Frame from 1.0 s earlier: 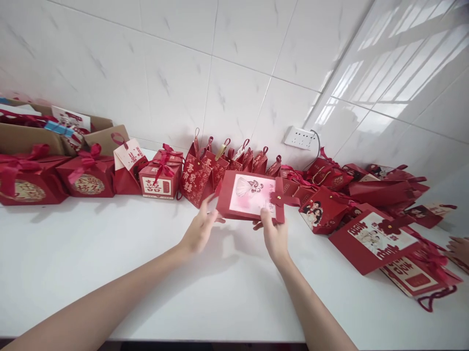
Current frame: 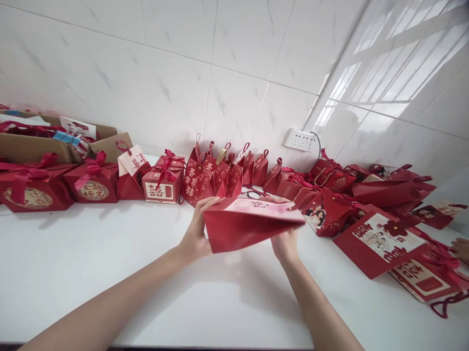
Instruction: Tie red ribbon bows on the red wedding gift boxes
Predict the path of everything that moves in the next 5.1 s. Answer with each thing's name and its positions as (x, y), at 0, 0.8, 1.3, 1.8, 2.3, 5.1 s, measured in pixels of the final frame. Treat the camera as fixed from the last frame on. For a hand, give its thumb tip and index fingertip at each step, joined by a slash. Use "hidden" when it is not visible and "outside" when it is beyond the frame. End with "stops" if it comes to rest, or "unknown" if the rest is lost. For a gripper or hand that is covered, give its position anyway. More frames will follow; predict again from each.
red gift bag with pink picture panel: (249, 223) (241, 212) (242, 222) (245, 224) (248, 226) hidden
left hand: (227, 236)/(218, 200) (220, 201)/(220, 227) (231, 230)/(235, 232) (237, 242)/(236, 241) (233, 238)/(220, 196) outside
right hand: (270, 210)/(271, 203) (266, 208)/(275, 222) (261, 215)/(270, 226) unknown

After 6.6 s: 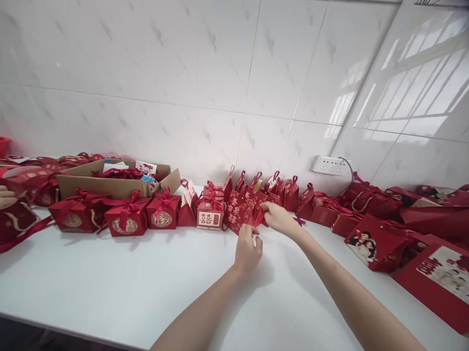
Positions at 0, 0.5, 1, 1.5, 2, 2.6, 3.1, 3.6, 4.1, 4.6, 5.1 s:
red floral gift bag with gold characters and loop strap: (241, 214) (264, 228) (269, 248) (269, 254) (271, 266) (271, 271) (270, 272) (269, 260) (275, 266) (275, 268) (275, 271)
left hand: (255, 240)/(260, 237) (251, 227)/(247, 220) (271, 233)/(268, 232) (276, 233)/(273, 231) (281, 240)/(280, 227) (284, 239)/(284, 239) (285, 241)/(286, 241) (278, 236)/(286, 227) (280, 236)/(279, 235) (282, 239)/(281, 242) (285, 245)/(283, 241)
right hand: (265, 214)/(258, 209) (280, 215)/(276, 212) (286, 225)/(282, 224) (293, 233)/(291, 236) (291, 238)/(291, 228) (289, 241)/(285, 241) (290, 241)/(291, 247) (274, 258)/(280, 230) (295, 241)/(290, 241) stops

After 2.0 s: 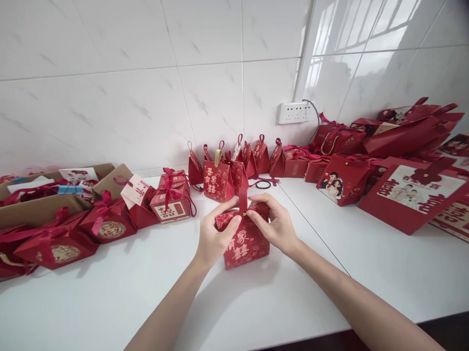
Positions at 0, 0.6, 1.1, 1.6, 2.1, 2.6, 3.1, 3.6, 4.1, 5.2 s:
left hand: (238, 216)/(238, 201) (240, 215)/(241, 214) (241, 217)/(243, 216) (228, 216)/(241, 200) (237, 212)/(237, 210) (239, 215)/(241, 218) (244, 220)/(242, 215) (242, 215)/(243, 221) (243, 214)/(242, 222) (241, 218)/(244, 219)
right hand: (249, 210)/(248, 200) (246, 216)/(243, 216) (246, 216)/(250, 221) (233, 239)/(238, 205) (254, 213)/(250, 214) (254, 214)/(252, 211) (254, 215)/(251, 215) (251, 216)/(250, 217) (251, 218)/(255, 219) (249, 217)/(248, 215)

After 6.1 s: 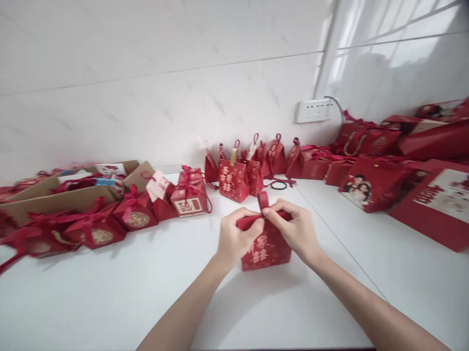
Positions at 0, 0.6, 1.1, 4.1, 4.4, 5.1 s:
red floral gift bag with gold characters and loop strap: (265, 243) (262, 232) (267, 231) outside hidden hidden
left hand: (261, 219)/(263, 223) (255, 220)/(259, 210) (253, 211)/(243, 196) unknown
right hand: (265, 209)/(268, 220) (255, 233)/(259, 205) (276, 202)/(278, 207) outside unknown

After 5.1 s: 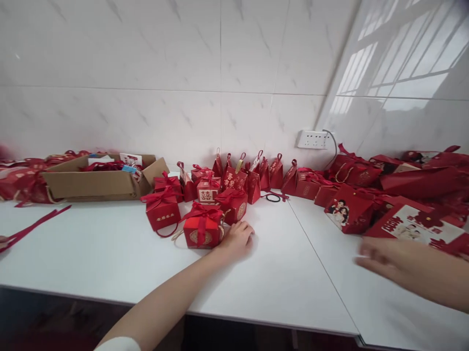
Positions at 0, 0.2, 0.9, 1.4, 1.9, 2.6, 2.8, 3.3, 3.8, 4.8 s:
red gift box with gold round emblem, ribbon and rope handles: (233, 206) (233, 206) (252, 215) (256, 235) (256, 230) (252, 230) (252, 230) (251, 231) (249, 234) (262, 233)
left hand: (247, 238)/(254, 237) (247, 238)/(252, 238) (234, 218)/(237, 220) (232, 208)/(237, 215) (243, 215)/(241, 217) (252, 249)/(239, 258) (240, 246)/(226, 249) (238, 210)/(238, 215) (235, 208)/(230, 212) (224, 162)/(223, 166)

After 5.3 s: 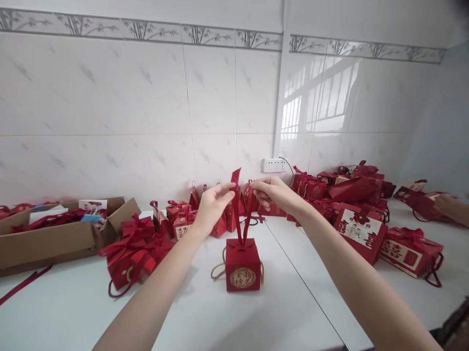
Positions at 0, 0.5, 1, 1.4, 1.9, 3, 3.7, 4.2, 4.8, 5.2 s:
red gift box with gold round emblem, ribbon and rope handles: (243, 265) (247, 267) (248, 280) (246, 283) (246, 287) (246, 294) (250, 297) (249, 300) stops
left hand: (234, 192)/(235, 184) (241, 252)/(238, 254) (238, 262)/(237, 264) (238, 257)/(240, 260) (237, 255)/(240, 260) (238, 261)/(240, 264) (240, 267)/(245, 266) (234, 224)/(232, 236) (230, 209)/(228, 208) (229, 192)/(233, 196)
right hand: (248, 185)/(257, 196) (249, 236)/(245, 240) (247, 259)/(245, 263) (247, 258)/(250, 266) (252, 263)/(252, 268) (253, 278)/(263, 276) (271, 208)/(268, 216) (265, 214)/(261, 228) (256, 218)/(250, 229) (251, 210)/(248, 220)

